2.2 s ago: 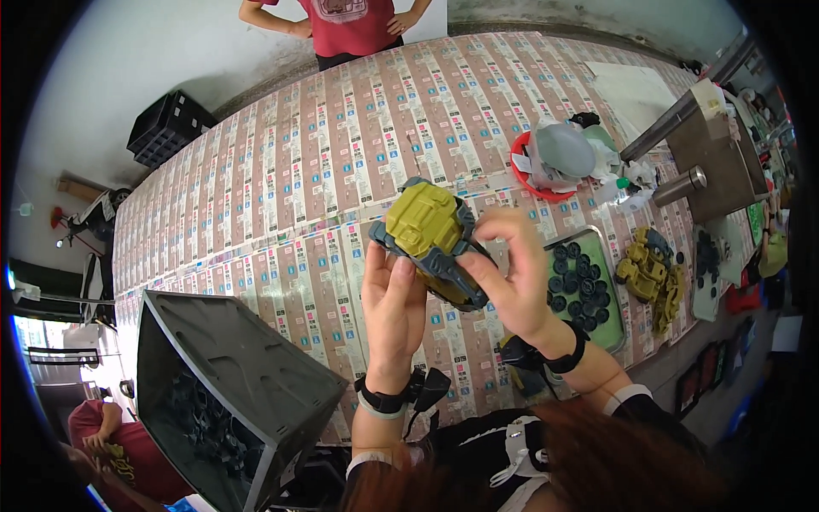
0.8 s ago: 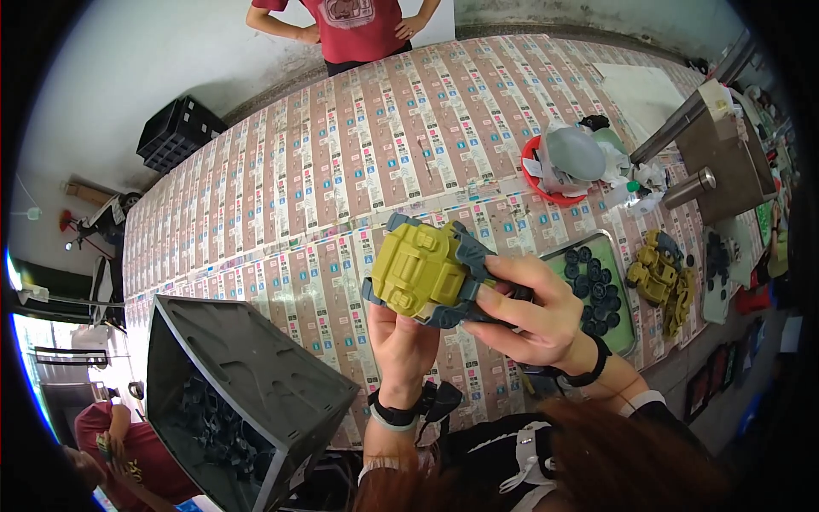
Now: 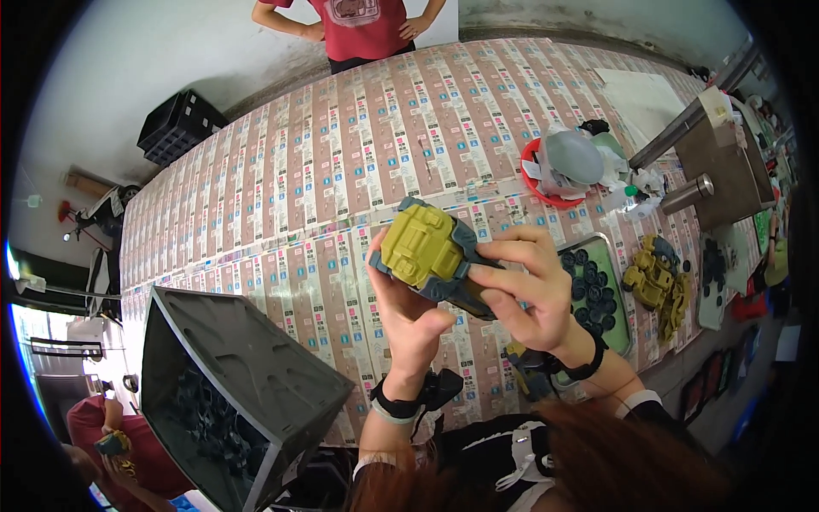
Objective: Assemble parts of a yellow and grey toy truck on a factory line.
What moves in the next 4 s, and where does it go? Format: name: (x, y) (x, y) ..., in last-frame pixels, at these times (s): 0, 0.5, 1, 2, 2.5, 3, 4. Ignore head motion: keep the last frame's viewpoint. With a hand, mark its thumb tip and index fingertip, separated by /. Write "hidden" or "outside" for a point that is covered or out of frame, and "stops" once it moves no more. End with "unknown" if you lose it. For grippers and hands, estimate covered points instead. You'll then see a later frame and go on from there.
yellow and grey toy truck: (433, 257) (450, 252) (455, 259) (445, 250) (406, 196) (441, 159) (390, 123)
left hand: (449, 311)/(383, 229) (465, 294)/(383, 221) (473, 298)/(393, 223) (433, 248)/(388, 210) (371, 218)/(346, 211) (390, 293)/(391, 286) (403, 322)/(404, 316)
right hand: (481, 297)/(476, 266) (480, 295)/(479, 209) (482, 299)/(482, 216) (459, 245)/(453, 204) (435, 223)/(443, 189) (459, 175)/(472, 155) (453, 217)/(458, 199)

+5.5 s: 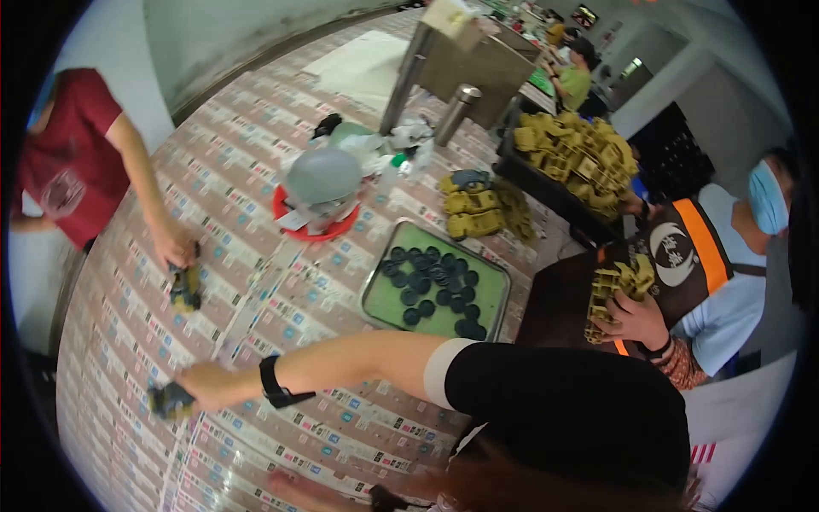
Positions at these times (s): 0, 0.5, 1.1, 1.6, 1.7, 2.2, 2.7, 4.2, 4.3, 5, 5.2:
yellow and grey toy truck: (173, 401) (210, 352) (245, 346) (259, 342) stops
left hand: (281, 470)/(270, 460) (289, 431)/(281, 415) (296, 429)/(292, 418) unknown
right hand: (196, 410)/(192, 387) (252, 383)/(238, 342) (270, 346)/(256, 319) (425, 339)/(411, 306) (439, 340)/(426, 308) (512, 322)/(509, 295) (591, 161)/(583, 163) (415, 489)/(366, 487) (424, 498)/(376, 498) (450, 419)/(409, 389) (360, 253)/(339, 195)

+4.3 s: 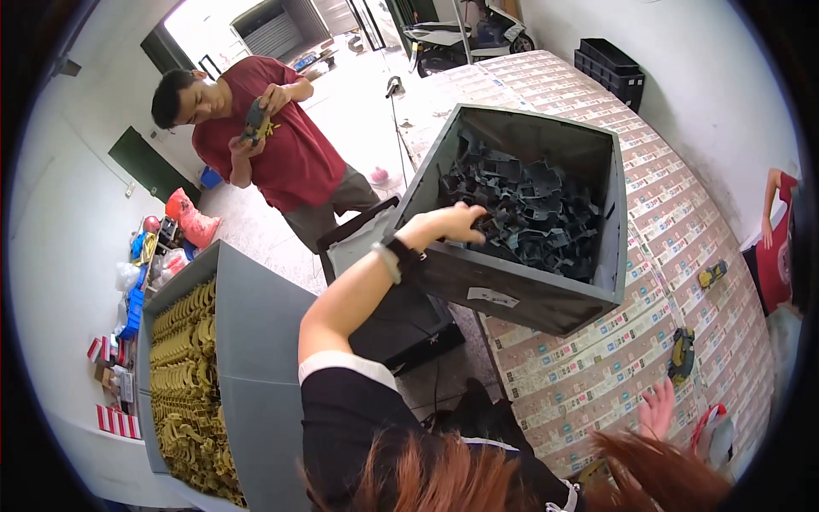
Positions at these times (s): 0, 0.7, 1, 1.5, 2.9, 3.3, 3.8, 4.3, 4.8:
yellow and grey toy truck: (713, 273) (713, 273) (713, 273) (713, 273) (713, 273) (713, 273) (718, 278) (708, 309) (708, 309)
yellow and grey toy truck: (682, 356) (682, 356) (682, 356) (682, 356) (718, 328) (729, 326) (729, 326) (714, 338) (707, 325)
left hand: (483, 248)/(486, 216) (494, 216)/(487, 210) (515, 242)/(504, 236) (517, 232)/(513, 234) (504, 229)/(497, 227) (510, 224)/(500, 226) (556, 232)/(549, 233) (573, 244)/(568, 241) (632, 287)/(631, 287)
right hand: (643, 406)/(663, 378) (631, 451)/(652, 435) (711, 430)/(730, 425) (728, 395)/(740, 378) (710, 348)/(703, 348) (709, 302)/(717, 285) (700, 288)/(711, 281) (711, 342)/(723, 349) (714, 354)/(727, 358)

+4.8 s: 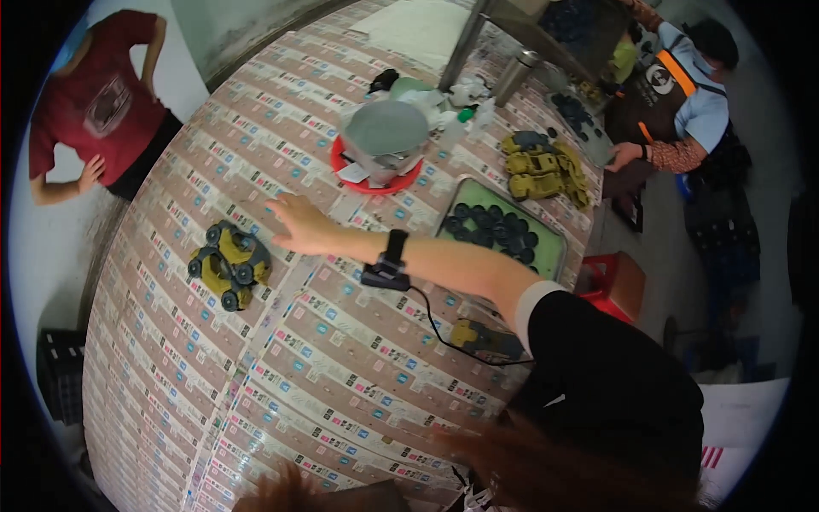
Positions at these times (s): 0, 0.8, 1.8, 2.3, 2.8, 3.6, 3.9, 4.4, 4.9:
yellow and grey toy truck: (485, 340) (485, 340) (342, 336) (279, 207) (264, 233) (263, 220) (213, 241) stops
yellow and grey toy truck: (529, 143) (529, 143) (522, 137) (490, 150) (403, 189) (294, 188) (279, 202) (235, 210) (235, 210)
left hand: (301, 477)/(293, 463) outside (395, 335)/(361, 346) (301, 226)/(271, 250) (295, 257)/(262, 249) (290, 247)/(258, 233) (281, 270)/(255, 251) (207, 315)/(188, 306) unknown
right hand: (277, 241)/(272, 202) (557, 323)/(540, 300) (534, 139)/(526, 125) (512, 172)/(486, 142) (421, 178)/(406, 173) (298, 171)/(306, 163) (292, 207)/(290, 188) (287, 198)/(283, 184) (480, 286)/(445, 282)

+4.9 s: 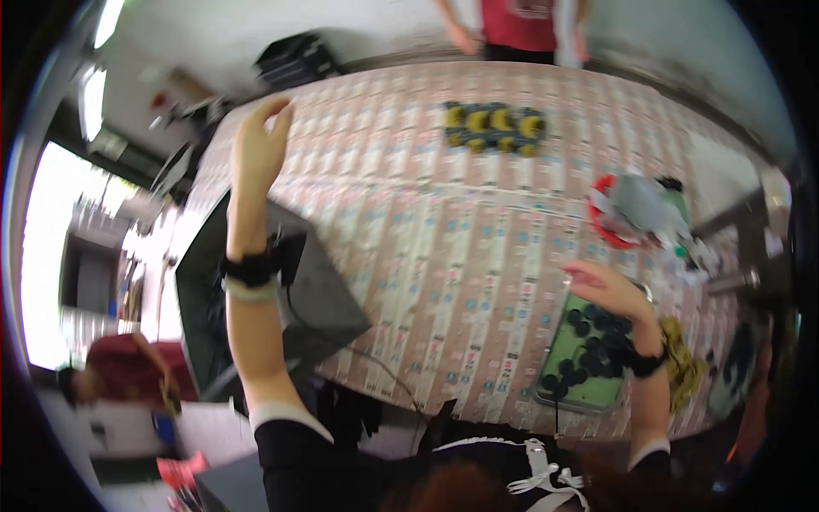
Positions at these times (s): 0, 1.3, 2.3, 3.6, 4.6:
grey truck roof piece: hidden hidden (507, 330) (620, 371) (662, 354)
left hand: (286, 111)/(283, 104) (204, 266)/(203, 258) (480, 321)/(480, 288) (569, 337)/(571, 331) (547, 365)/(549, 362)
right hand: (575, 290)/(566, 269) (590, 385)/(591, 373) (774, 354)/(769, 276) (606, 386)/(630, 374) (655, 367)/(668, 361)

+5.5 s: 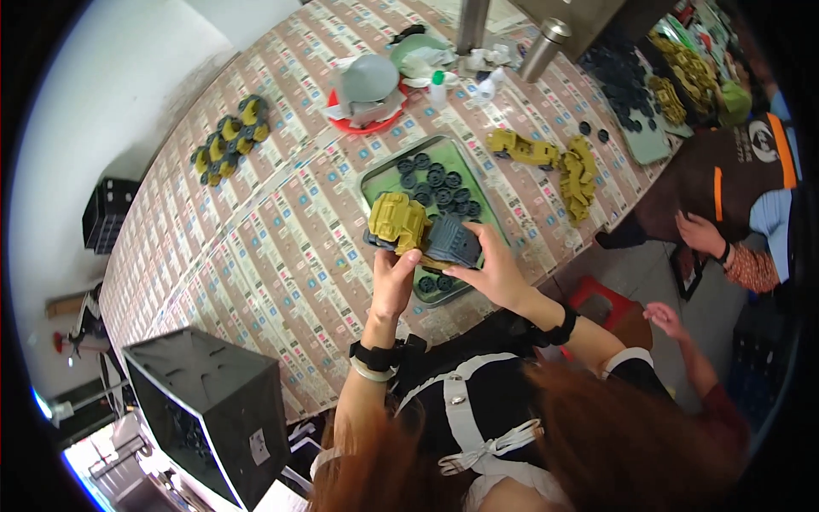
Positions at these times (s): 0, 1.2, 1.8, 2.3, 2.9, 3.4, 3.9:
grey truck roof piece: (452, 241) (421, 237) (405, 264) (424, 272) (411, 304) (405, 254) (402, 286)
yellow toy truck chassis: (407, 230) (377, 280) (378, 280) (380, 278) (403, 295) (382, 254) (386, 297)
left hand: (413, 249)/(410, 217) (336, 280)/(365, 249) (345, 289)/(362, 251) (323, 266)/(377, 249) (361, 262)/(411, 266) (369, 280)/(350, 246) (321, 306)/(341, 251)
right hand: (451, 269)/(462, 226) (444, 238)/(418, 219) (417, 290)/(414, 231) (445, 302)/(423, 242) (420, 333)/(383, 286) (393, 289)/(394, 239) (404, 313)/(395, 252)

